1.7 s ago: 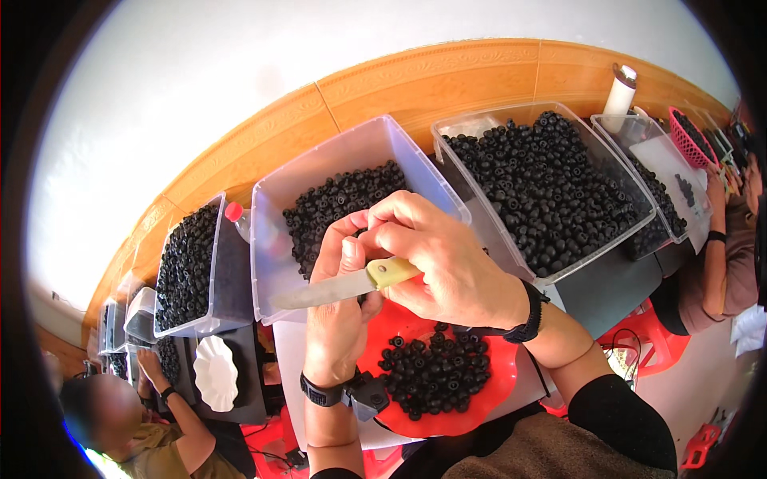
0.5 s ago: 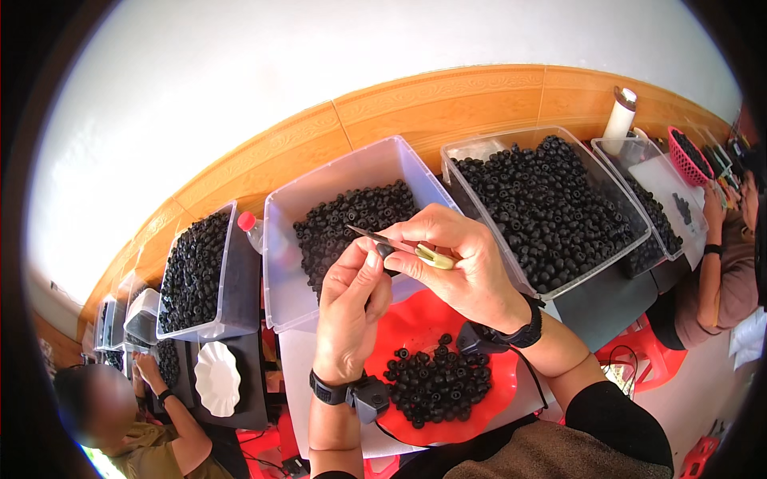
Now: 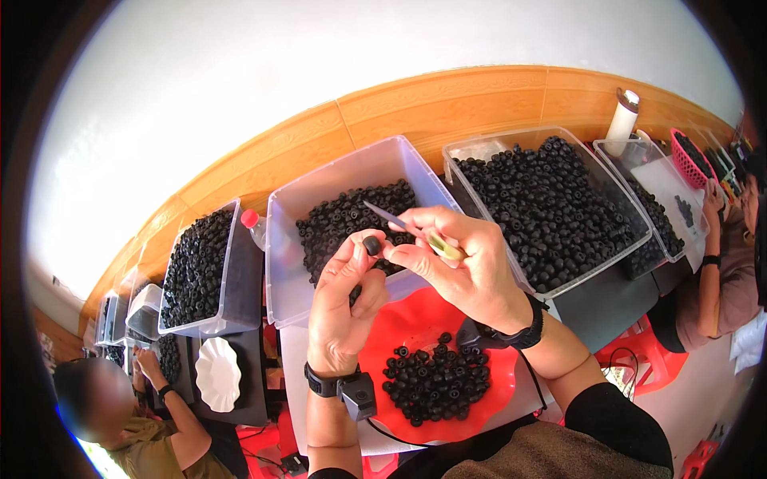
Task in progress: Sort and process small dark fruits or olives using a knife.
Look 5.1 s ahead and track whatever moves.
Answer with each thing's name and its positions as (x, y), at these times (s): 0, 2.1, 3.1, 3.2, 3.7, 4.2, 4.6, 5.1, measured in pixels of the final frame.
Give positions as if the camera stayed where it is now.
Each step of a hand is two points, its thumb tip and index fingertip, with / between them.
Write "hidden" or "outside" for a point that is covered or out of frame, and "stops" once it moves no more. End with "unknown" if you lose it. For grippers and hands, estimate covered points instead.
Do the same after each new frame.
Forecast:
small knife with pale yellow handle: (418, 232) (375, 263) (393, 251) (398, 239) (429, 229) (383, 300) (396, 269) (403, 224)
small dark round fruit: (372, 245) (351, 248) (385, 260) (388, 260) hidden hidden hidden hidden
small dark round fruit: (355, 293) (341, 294) (367, 305) (369, 305) (378, 285) (386, 265) (393, 251) (367, 243)
left hand: (357, 247)/(379, 237) (338, 257)/(339, 247) (372, 260)/(366, 227) (380, 259)/(373, 223) (319, 236)/(327, 224) (343, 241)/(371, 223) (376, 253)/(390, 240) (354, 250)/(366, 227)
right hand: (403, 254)/(405, 233) (385, 277)/(406, 257) (387, 275)/(386, 258) (390, 269)/(389, 259) (401, 245)/(390, 248) (395, 300)/(377, 277) (400, 266)/(402, 241) (397, 247)/(406, 220)

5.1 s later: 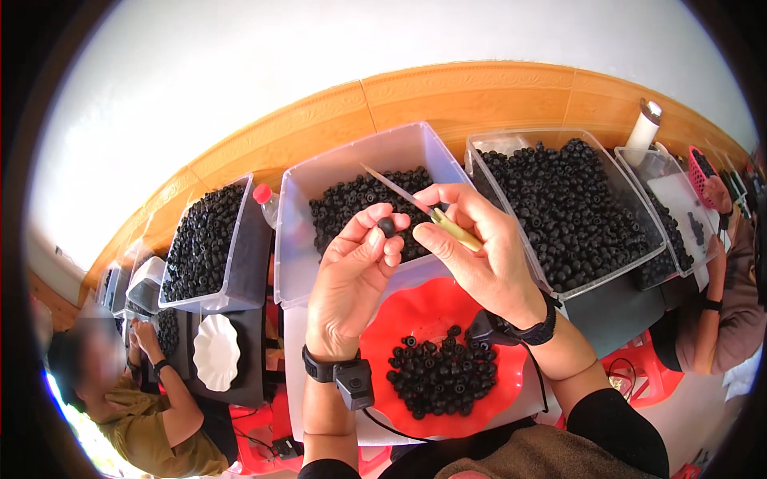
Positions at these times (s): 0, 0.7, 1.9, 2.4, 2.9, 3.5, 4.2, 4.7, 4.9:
small knife with pale yellow handle: (425, 210) (401, 233) (400, 239) (414, 219) (401, 233) (407, 233) (450, 202) (439, 219) (442, 201)
small dark round fruit: (386, 226) (364, 217) (370, 226) (358, 242) (370, 238) (403, 248) (407, 241) (403, 247) (402, 247)
left hand: (372, 232)/(385, 210) (351, 228)/(360, 205) (360, 234)/(361, 222) (347, 240)/(344, 239) (356, 233)/(353, 228) (393, 251)/(385, 216) (401, 247)/(403, 216) (392, 250)/(390, 219) (391, 248)/(392, 221)
right hand: (418, 233)/(429, 205) (408, 250)/(426, 239) (408, 255)/(424, 238) (415, 229)/(436, 230) (404, 250)/(425, 236) (396, 262)/(398, 247) (409, 249)/(393, 242) (410, 255)/(396, 240) (416, 240)/(403, 247)

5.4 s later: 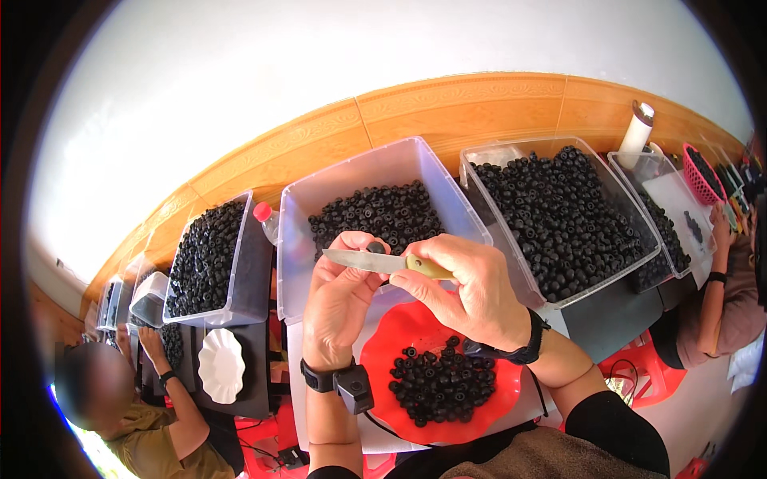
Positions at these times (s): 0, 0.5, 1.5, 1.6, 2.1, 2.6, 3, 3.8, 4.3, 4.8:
small knife with pale yellow handle: (394, 263) (395, 263) (407, 242) (398, 252) (393, 256) (397, 260) (399, 263) (432, 201) (447, 206) (470, 270)
left hand: (363, 255)/(367, 243) (360, 256)/(360, 243) (359, 253)/(360, 246) (359, 250)/(360, 243) (357, 251)/(360, 240) (357, 249)/(364, 237) (355, 242)/(362, 229) (444, 310)/(446, 301) (413, 394)/(412, 387) (329, 371)/(330, 368)
right hand: (400, 278)/(417, 264) (401, 274)/(419, 260) (411, 253)/(425, 248) (407, 262)/(421, 256) (402, 267)/(416, 266) (397, 277)/(412, 274) (400, 270)/(416, 267) (438, 213)/(420, 203) (428, 223)/(441, 244) (455, 305)/(465, 303)

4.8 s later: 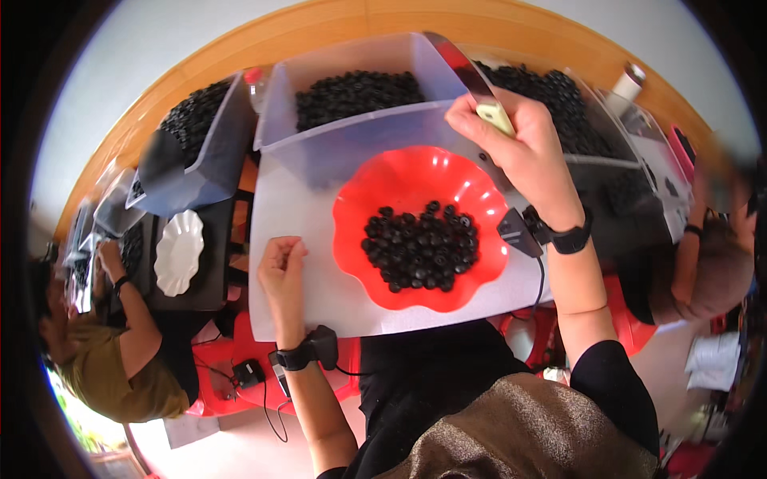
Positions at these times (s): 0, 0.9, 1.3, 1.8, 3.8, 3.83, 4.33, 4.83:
small knife with pale yellow handle: (478, 89) (547, 209) (556, 208) (556, 204) (551, 206) (550, 208) (553, 215) (557, 224)
left hand: (299, 244)/(300, 242) (307, 244)/(310, 238) (309, 245)/(311, 240) (311, 242)/(315, 235) (377, 253)/(377, 234) (379, 252)/(381, 233) (393, 246)/(405, 224) (400, 243)/(406, 224)
right hand: (462, 117)/(468, 129) (536, 231)/(528, 231) (544, 227)/(534, 228) (544, 221)/(535, 220) (538, 228)/(529, 231) (538, 229)/(529, 232) (541, 235)/(533, 238) (542, 238)/(537, 243)

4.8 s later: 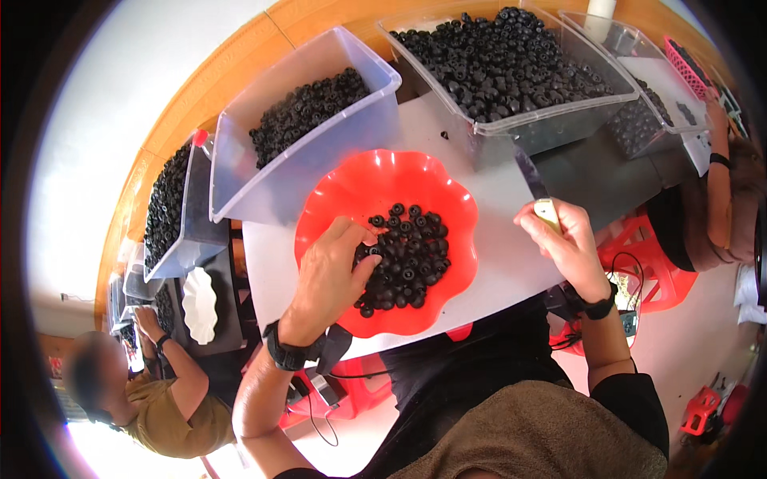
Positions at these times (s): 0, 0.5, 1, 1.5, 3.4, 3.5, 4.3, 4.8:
small knife with pale yellow handle: (541, 195) (317, 118) (329, 178) (317, 160) (314, 189) (314, 189) (313, 187) (319, 164)
small dark round fruit: (370, 250) (307, 165) (331, 177) (317, 186) (295, 188) stops
left hand: (367, 260)/(368, 240) (292, 172)/(297, 161) (315, 181)/(324, 160) (304, 191)/(314, 179) (289, 203)/(289, 186) stops
right hand: (524, 218)/(521, 224) (340, 147)/(349, 105) (344, 187)/(323, 156) (330, 182)/(325, 142) (334, 204)/(337, 168) (334, 204)/(337, 168) (335, 200)/(341, 174) (336, 182)/(345, 153)

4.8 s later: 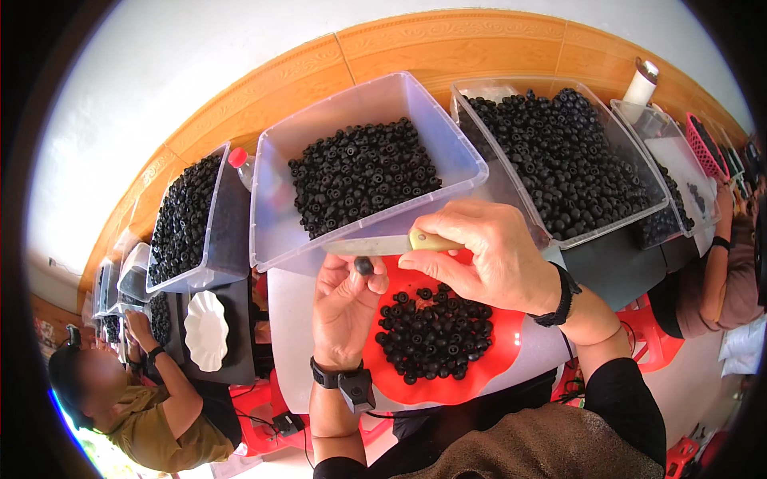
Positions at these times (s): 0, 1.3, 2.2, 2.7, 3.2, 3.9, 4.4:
small knife with pale yellow handle: (399, 243) (424, 225) (428, 212) (425, 232) (440, 236) (425, 225) (426, 222)
small dark round fruit: hidden hidden hidden (426, 247) (440, 215) (406, 207) (400, 205)
left hand: (356, 275)/(354, 259) (422, 294)/(420, 284) (432, 302)/(425, 290) (419, 250)/(410, 210) (426, 215)/(432, 202) (395, 209)/(398, 193) (388, 210)/(395, 199)
right hand: (415, 265)/(428, 238) (435, 254)/(457, 247) (434, 245)/(453, 236) (435, 259)/(439, 226) (441, 228)/(434, 198) (433, 250)/(457, 216) (434, 245)/(463, 224)

